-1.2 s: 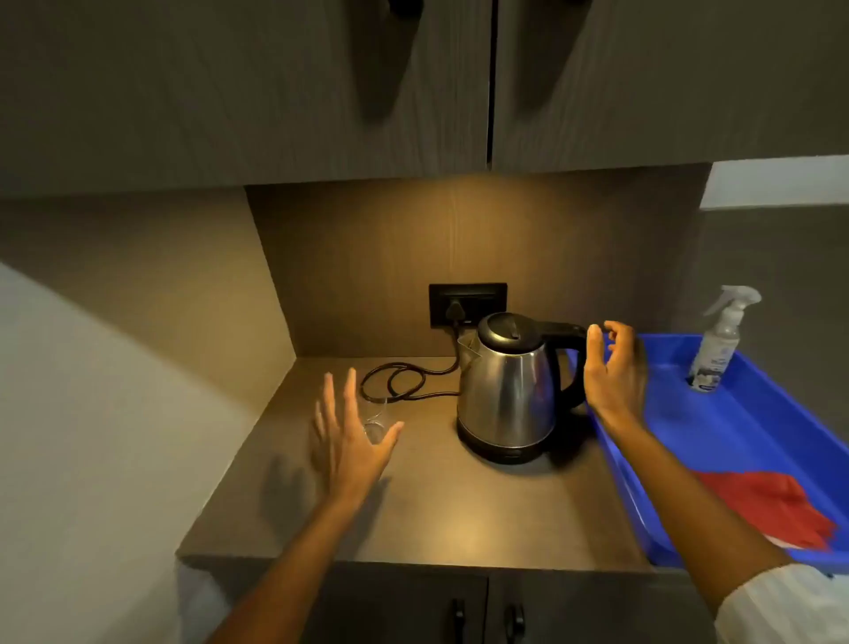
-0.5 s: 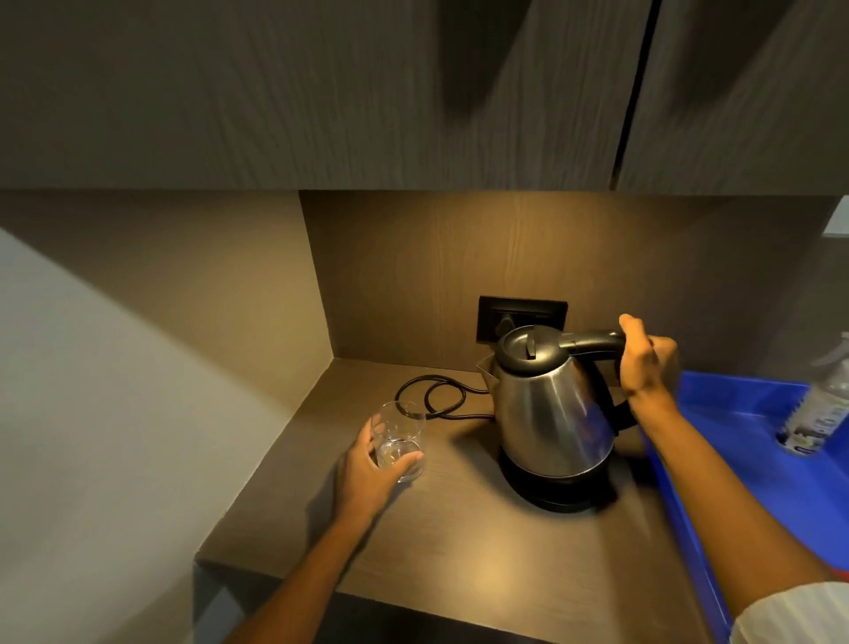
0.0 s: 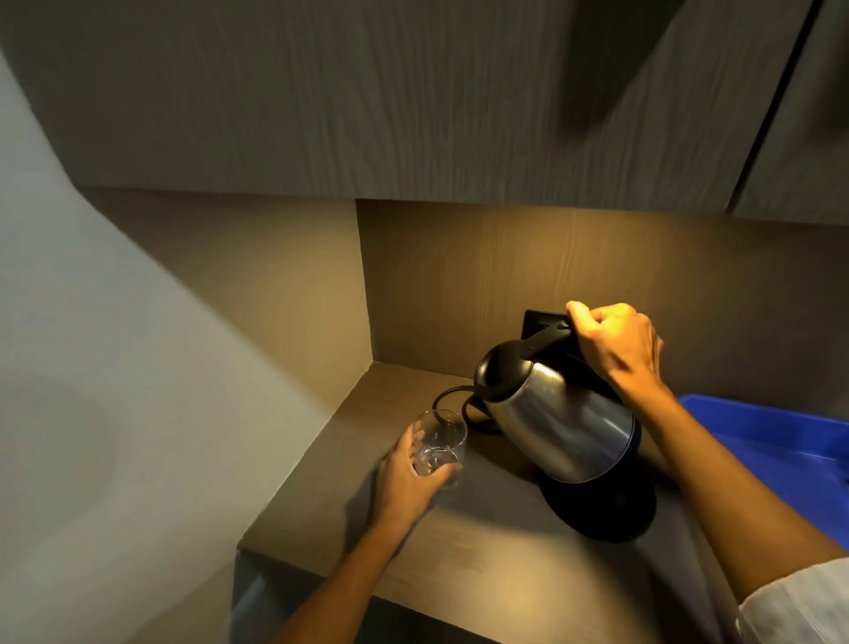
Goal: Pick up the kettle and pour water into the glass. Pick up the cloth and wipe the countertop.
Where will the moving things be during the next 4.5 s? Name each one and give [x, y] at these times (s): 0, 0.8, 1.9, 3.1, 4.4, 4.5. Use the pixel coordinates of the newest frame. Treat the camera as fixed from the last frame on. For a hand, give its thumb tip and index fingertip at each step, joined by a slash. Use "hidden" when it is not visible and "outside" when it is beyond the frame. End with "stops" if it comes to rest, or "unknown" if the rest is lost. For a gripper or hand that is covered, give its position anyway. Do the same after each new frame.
steel electric kettle: [557, 409] [545, 396] [540, 399] [616, 446] stops
red cloth: outside outside outside outside [817, 574] [709, 554]
left hand: [460, 469]/[415, 420] [462, 465]/[413, 419] [464, 466]/[420, 420] [584, 540]/[576, 481] [772, 548]/[744, 492] [675, 530]/[643, 476]
right hand: [577, 304]/[591, 348] [523, 292]/[547, 329] [522, 295]/[548, 332] [750, 402]/[714, 425] [828, 566]/outside [712, 545]/[754, 514]

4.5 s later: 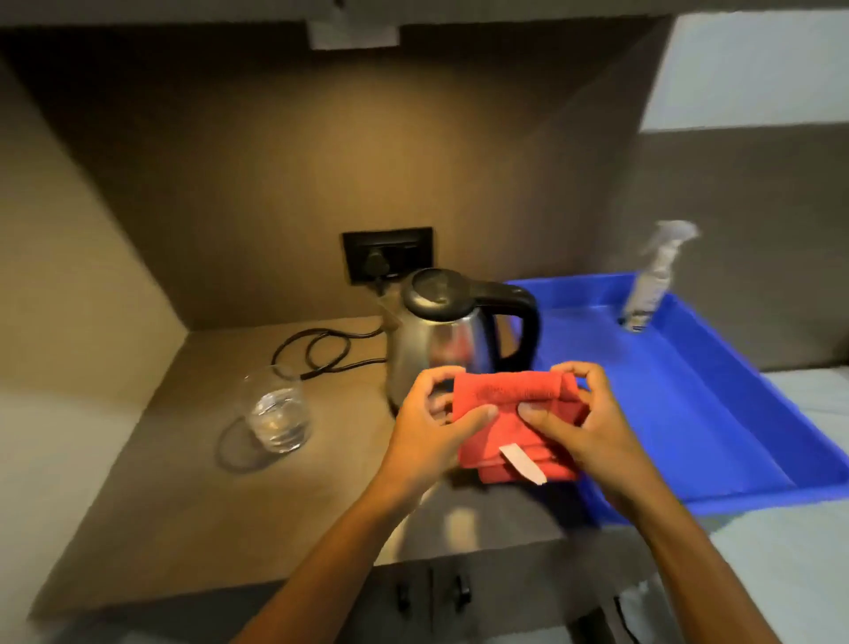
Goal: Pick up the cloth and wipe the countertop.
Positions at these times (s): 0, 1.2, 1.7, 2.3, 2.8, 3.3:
clear drinking glass: [276, 412] [256, 393] [172, 410] [251, 398] [269, 400] [263, 407]
red cloth: [517, 425] [344, 440] [276, 413] [341, 457] [342, 459] [364, 469]
left hand: [494, 412]/[465, 372] [290, 409]/[220, 372] [207, 426]/[128, 382] [281, 415]/[214, 368] [300, 420]/[237, 372] [342, 479]/[315, 433]
right hand: [522, 415]/[550, 376] [300, 459]/[328, 405] [229, 436]/[243, 394] [310, 484]/[314, 430] [333, 443]/[335, 397] [351, 465]/[356, 436]

